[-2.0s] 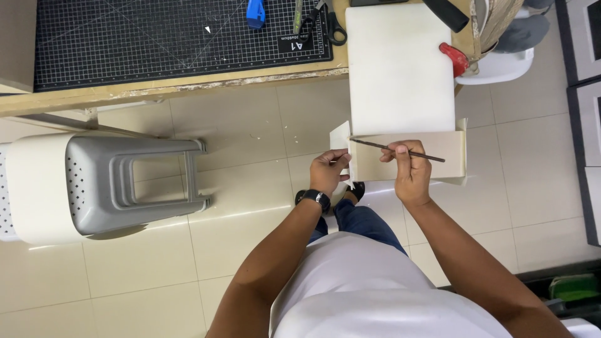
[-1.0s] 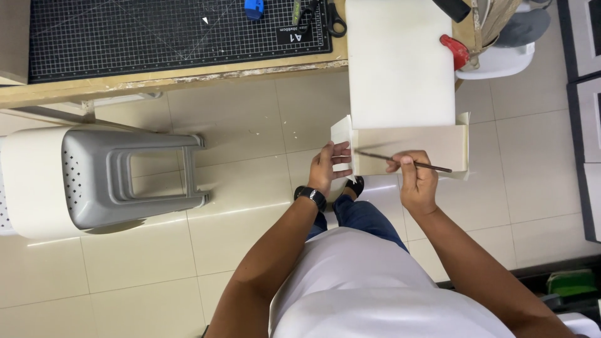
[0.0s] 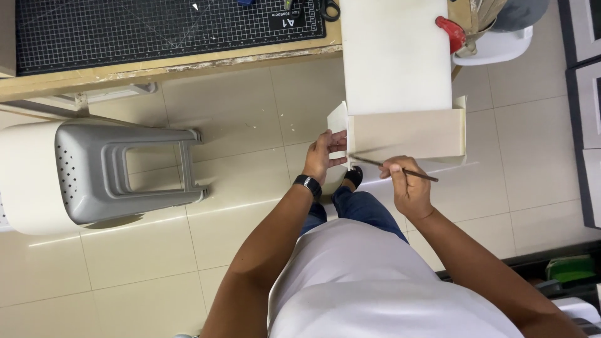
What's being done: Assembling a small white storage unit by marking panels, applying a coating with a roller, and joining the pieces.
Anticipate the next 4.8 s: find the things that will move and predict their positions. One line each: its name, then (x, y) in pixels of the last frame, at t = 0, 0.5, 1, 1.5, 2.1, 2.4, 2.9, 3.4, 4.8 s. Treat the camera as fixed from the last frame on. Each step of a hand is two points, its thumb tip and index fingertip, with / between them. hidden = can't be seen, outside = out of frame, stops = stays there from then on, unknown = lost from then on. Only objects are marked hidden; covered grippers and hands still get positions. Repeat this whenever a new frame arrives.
thin brown paintbrush: (393, 168) (394, 158) (394, 156) (390, 131) (385, 146) (394, 135) outside outside (526, 128)
left hand: (330, 131)/(345, 132) (331, 131)/(345, 132) (331, 132)/(345, 131) (331, 132)/(345, 132) (327, 131)/(344, 131) (327, 130)/(345, 131) (342, 139)/(348, 133) (349, 141)/(351, 132) (466, 172)/(481, 140)
right hand: (394, 163)/(384, 168) (396, 152)/(386, 158) (395, 148)/(386, 155) (389, 129)/(381, 133) (381, 140)/(375, 145) (396, 127)/(389, 135) outside outside (523, 126)/(516, 128)

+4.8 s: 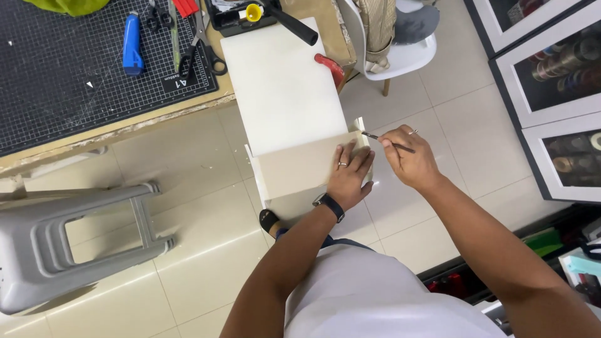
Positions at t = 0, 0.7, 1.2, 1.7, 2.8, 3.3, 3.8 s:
thin brown paintbrush: (388, 142) (392, 142) (396, 148) (397, 147) (407, 174) (410, 168) (428, 161)
left hand: (372, 184)/(374, 153) (371, 184)/(374, 158) (360, 177)/(365, 160) stops
right hand: (384, 141)/(382, 142) (390, 139)/(387, 143) (393, 143)/(390, 147) (395, 144)/(390, 147) (403, 168)/(398, 172) (407, 166)/(400, 168) (435, 152)/(422, 159)

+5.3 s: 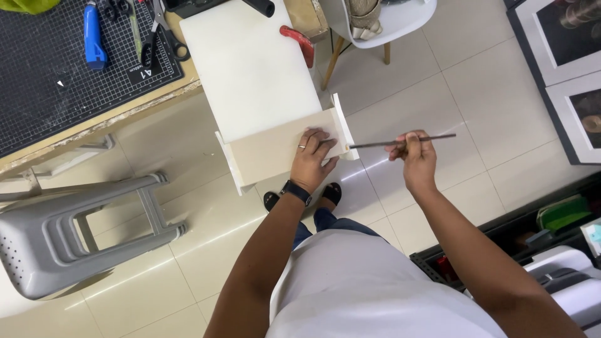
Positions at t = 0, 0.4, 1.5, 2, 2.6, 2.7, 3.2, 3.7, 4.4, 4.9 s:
thin brown paintbrush: (402, 142) (382, 156) (375, 151) (381, 128) outside outside outside outside outside hidden
red plastic squeegee: hidden hidden hidden hidden outside outside outside outside outside (389, 84)
left hand: (337, 155)/(335, 140) (336, 154)/(333, 141) (336, 154)/(332, 142) (335, 154)/(332, 142) (314, 150)/(324, 144) (315, 150)/(324, 144) (310, 146)/(320, 142) (317, 153)/(330, 147) (311, 155)/(323, 145) (328, 160)/(335, 143)
right hand: (412, 132)/(400, 138) (380, 152)/(372, 152) (370, 146)/(365, 148) (380, 122)/(374, 128) outside outside outside (140, 51)/(137, 42) outside (380, 84)/(386, 77)

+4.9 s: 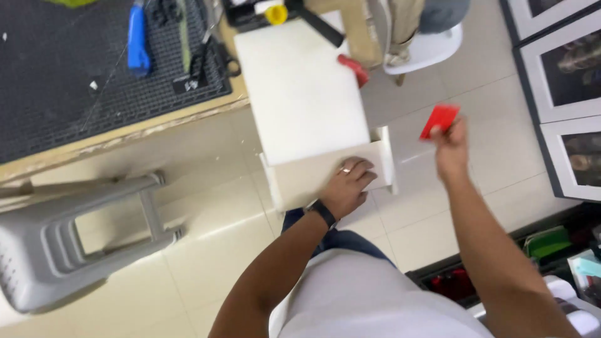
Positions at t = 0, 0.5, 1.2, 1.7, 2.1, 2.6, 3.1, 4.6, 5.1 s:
red plastic squeegee: (439, 122) (399, 144) (400, 151) (404, 161) (397, 137) (431, 166) (402, 155) (379, 145) (381, 180)
left hand: (365, 188)/(375, 172) (372, 188)/(378, 164) (370, 187)/(376, 162) (370, 188)/(376, 162) (370, 188)/(377, 163) (381, 175)/(411, 160) (378, 183)/(388, 170) (375, 186)/(382, 173) (371, 187)/(374, 161)
right hand: (431, 121)/(438, 115) (394, 150)/(397, 149) (397, 155)/(400, 154) (400, 167)/(402, 163) (393, 139)/(396, 139) (430, 170)/(433, 157) (407, 161)/(402, 150) (388, 155)/(383, 142) (389, 182)/(383, 171)

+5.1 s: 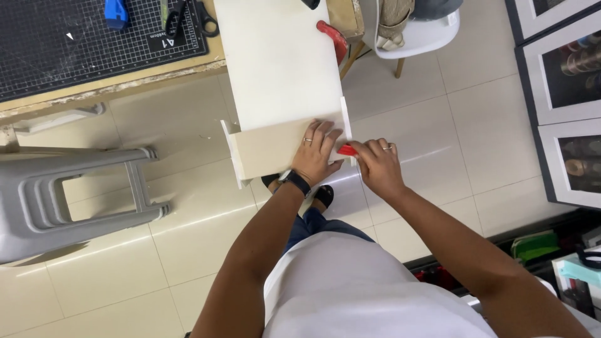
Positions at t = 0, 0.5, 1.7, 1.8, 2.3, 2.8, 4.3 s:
red plastic squeegee: (347, 150) (352, 135) (354, 153) (348, 130) (352, 153) (345, 105) (330, 126)
left hand: (340, 159)/(340, 129) (339, 159)/(339, 131) (339, 160)/(337, 136) (339, 160)/(337, 136) (338, 159)/(336, 136) (338, 159)/(336, 137) (239, 150)/(240, 148)
right hand: (355, 152)/(350, 140) (361, 146)/(355, 134) (363, 151)/(356, 143) (360, 139)/(354, 131) (363, 153)/(356, 148) (356, 107)/(349, 99) (330, 130)/(327, 112)

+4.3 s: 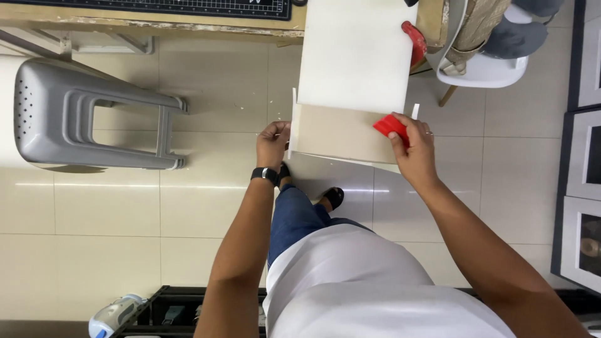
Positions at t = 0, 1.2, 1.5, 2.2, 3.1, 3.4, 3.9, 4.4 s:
red plastic squeegee: (392, 129) (297, 104) (305, 95) (288, 130) (281, 138) (299, 123) (290, 118) (301, 94)
white and beige cardboard box: (351, 134) (336, 131) (337, 130) (334, 130) (341, 131) (339, 131) (337, 128) (333, 127)
left hand: (289, 127)/(291, 125) (290, 122)/(287, 120) (291, 123)/(289, 122) (292, 144)/(283, 123) (274, 154)/(283, 126) (281, 143)/(286, 132) (276, 150)/(286, 133) (273, 153)/(283, 132)
right hand: (390, 133)/(394, 114) (305, 110)/(301, 98) (309, 105)/(306, 93) (295, 125)/(294, 124) (292, 140)/(290, 138) (303, 131)/(302, 122) (300, 125)/(298, 115) (310, 110)/(306, 96)

